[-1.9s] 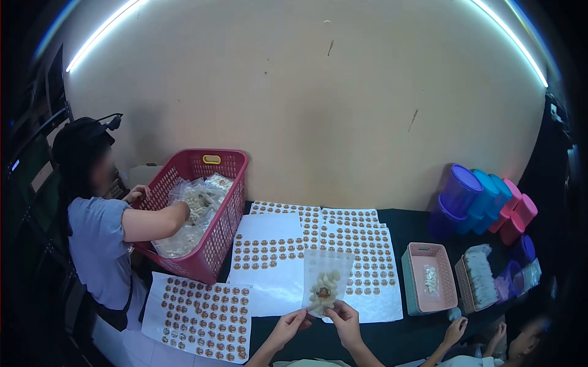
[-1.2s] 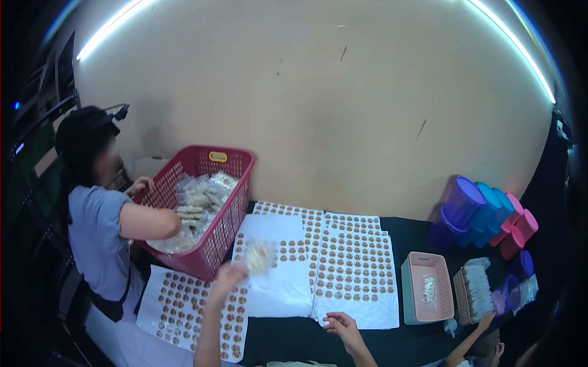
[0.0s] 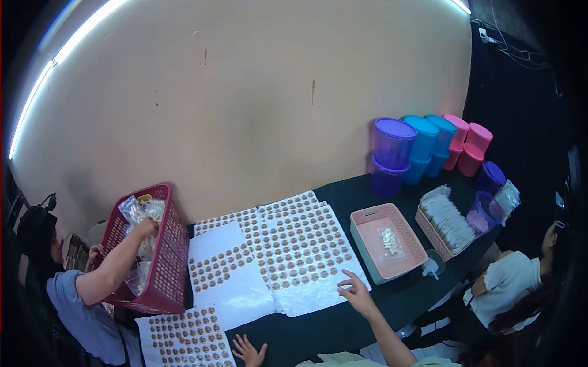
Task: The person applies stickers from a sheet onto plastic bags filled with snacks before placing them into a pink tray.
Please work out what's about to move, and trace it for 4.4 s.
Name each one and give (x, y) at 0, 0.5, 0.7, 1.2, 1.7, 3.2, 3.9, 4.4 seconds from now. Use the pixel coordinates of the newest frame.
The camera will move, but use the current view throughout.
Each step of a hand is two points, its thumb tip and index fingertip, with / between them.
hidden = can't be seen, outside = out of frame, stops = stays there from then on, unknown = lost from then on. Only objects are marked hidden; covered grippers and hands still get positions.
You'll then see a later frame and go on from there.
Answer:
clear bag of white snacks: (390, 242) (390, 242) (390, 244) (407, 256) (364, 310) (277, 315) (292, 313) (293, 310)
round brown logo sticker: (334, 271) (334, 271) (334, 271) (334, 271) (334, 271) (284, 322) (298, 317) (300, 316)
left hand: (269, 346)/(243, 337) (299, 335)/(285, 328) (334, 319)/(319, 309) (338, 331)/(328, 321) (344, 317)/(346, 313) (274, 322)/(282, 317) (295, 321)/(299, 314) (296, 322)/(297, 319)
right hand: (340, 289)/(340, 279) (399, 257)/(404, 250) (395, 262)/(408, 249) (423, 239)/(420, 239) (374, 286)/(368, 286) (286, 319)/(286, 312) (302, 318)/(307, 307) (296, 315)/(298, 306)

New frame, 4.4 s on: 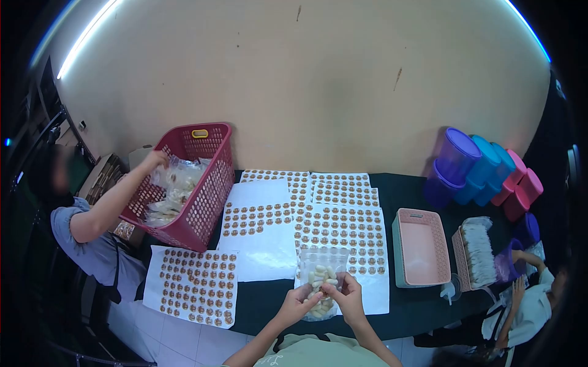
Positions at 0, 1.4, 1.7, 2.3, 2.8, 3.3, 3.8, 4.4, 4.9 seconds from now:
clear bag of white snacks: (322, 282) (309, 278) (307, 278) (309, 283) (303, 278) (293, 276) (311, 279) (303, 274) (306, 290)
round brown logo sticker: (323, 291) (301, 285) (298, 285) (302, 290) (294, 287) (287, 285) (293, 285) (299, 285) hidden
left hand: (320, 295)/(321, 292) (301, 285)/(301, 281) (299, 289)/(299, 282) (304, 296)/(305, 287) (296, 284)/(293, 282) (290, 279)/(290, 278) (304, 293)/(300, 287) (296, 284)/(298, 277) (298, 295)/(297, 289)
right hand: (325, 287)/(329, 279) (310, 290)/(308, 278) (308, 289)/(307, 279) (308, 289)/(307, 280) (307, 288)/(308, 288) (299, 295)/(300, 283) (310, 283)/(311, 276) (307, 290)/(311, 290) (321, 286)/(326, 275)

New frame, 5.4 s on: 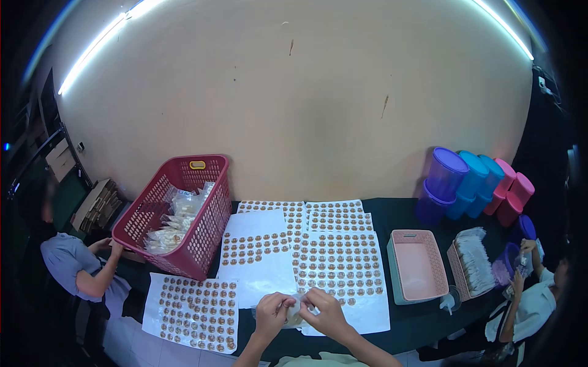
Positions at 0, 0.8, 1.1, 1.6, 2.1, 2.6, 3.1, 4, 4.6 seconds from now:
clear bag of white snacks: (294, 312) (276, 312) (281, 308) (246, 319) (181, 301) (164, 299) (200, 314) (230, 313) (291, 305)
round brown logo sticker: hidden hidden hidden hidden hidden hidden hidden (230, 318) (287, 307)
left hand: (293, 300)/(290, 302) (272, 296)/(271, 300) (276, 313)/(264, 297) (245, 318)/(246, 313) (178, 288)/(180, 291) (148, 283)/(157, 295) (196, 287)/(199, 285) (220, 325)/(229, 309) (262, 312)/(268, 313)
right hand: (303, 306)/(304, 303) (298, 325)/(299, 324) (301, 321)/(301, 322) (247, 326)/(251, 318) (184, 304)/(190, 303) (176, 314)/(181, 313) (216, 313)/(214, 313) (245, 305)/(249, 304) (302, 310)/(301, 307)

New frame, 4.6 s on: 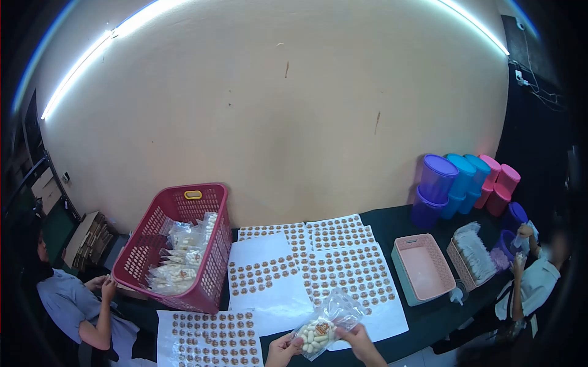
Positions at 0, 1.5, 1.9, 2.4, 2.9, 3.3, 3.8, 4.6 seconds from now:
clear bag of white snacks: (326, 326) (335, 323) (335, 315) (336, 324) (324, 326) (336, 325) (342, 314) (361, 302)
round brown logo sticker: (322, 328) (340, 329) (339, 321) (339, 331) (326, 333) (337, 329) (344, 319) (362, 306)
left hand: (300, 338)/(304, 338) (345, 333)/(340, 327) (340, 321)/(337, 317) (337, 329)/(338, 327) (321, 327)/(323, 324) (326, 325)/(332, 328) (344, 314)/(342, 312) (355, 327)/(352, 320)
right hand: (338, 328)/(335, 325) (359, 346)/(357, 345) (349, 336)/(352, 329) (348, 345)/(347, 341) (335, 348)/(330, 341) (346, 339)/(340, 336) (351, 322)/(345, 319) (364, 312)/(359, 308)

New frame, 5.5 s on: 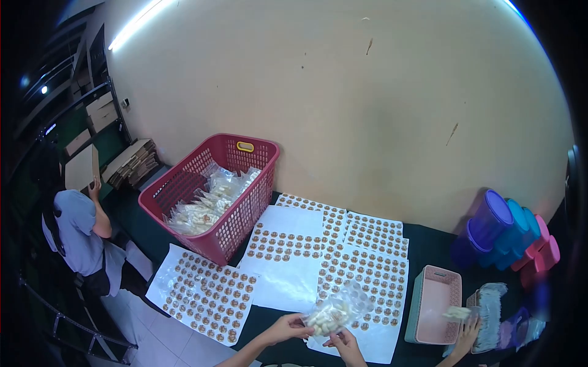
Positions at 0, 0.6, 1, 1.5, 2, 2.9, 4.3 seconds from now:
clear bag of white snacks: (458, 315) (458, 315) (458, 315) (458, 315) (423, 302) (327, 303) (339, 329)
round brown logo sticker: hidden (366, 326) (366, 326) (366, 326) (366, 326) (367, 327) (331, 335)
left hand: (311, 328)/(313, 322) (258, 265)/(237, 242) (305, 332)/(305, 321) (307, 331)/(306, 322) (318, 324)/(313, 315) (318, 322)/(316, 309) (328, 346)/(331, 331)
right hand: (334, 334)/(331, 333) (344, 342)/(344, 335) (346, 334)/(346, 339) (438, 319)/(436, 316) (430, 318)/(424, 316) (366, 329)/(368, 329) (336, 339)/(347, 334)

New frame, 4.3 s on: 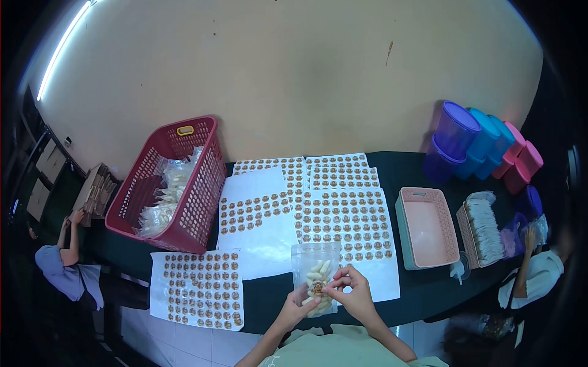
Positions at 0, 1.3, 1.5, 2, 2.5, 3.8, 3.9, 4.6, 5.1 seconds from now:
clear bag of white snacks: (316, 278) (317, 263) (328, 260) (335, 273) (327, 291) (299, 278) (301, 277) (287, 285) (231, 293)
round brown logo sticker: (317, 287) (317, 271) (329, 268) (335, 282) (328, 302) (301, 285) (302, 282) hidden hidden
left hand: (320, 300)/(319, 283) (312, 272)/(312, 267) (323, 270)/(322, 264) (333, 284)/(328, 276) (316, 300)/(318, 286) (299, 283)/(297, 279) (299, 281)/(298, 277) (287, 288)/(289, 284) (232, 301)/(237, 295)
right hand: (324, 290)/(334, 281) (321, 273)/(323, 262) (331, 276)/(334, 261) (338, 289)/(346, 274) (337, 309)/(344, 295) (305, 283)/(311, 285) (307, 285)/(312, 285) (298, 285)/(301, 289) (246, 300)/(249, 297)

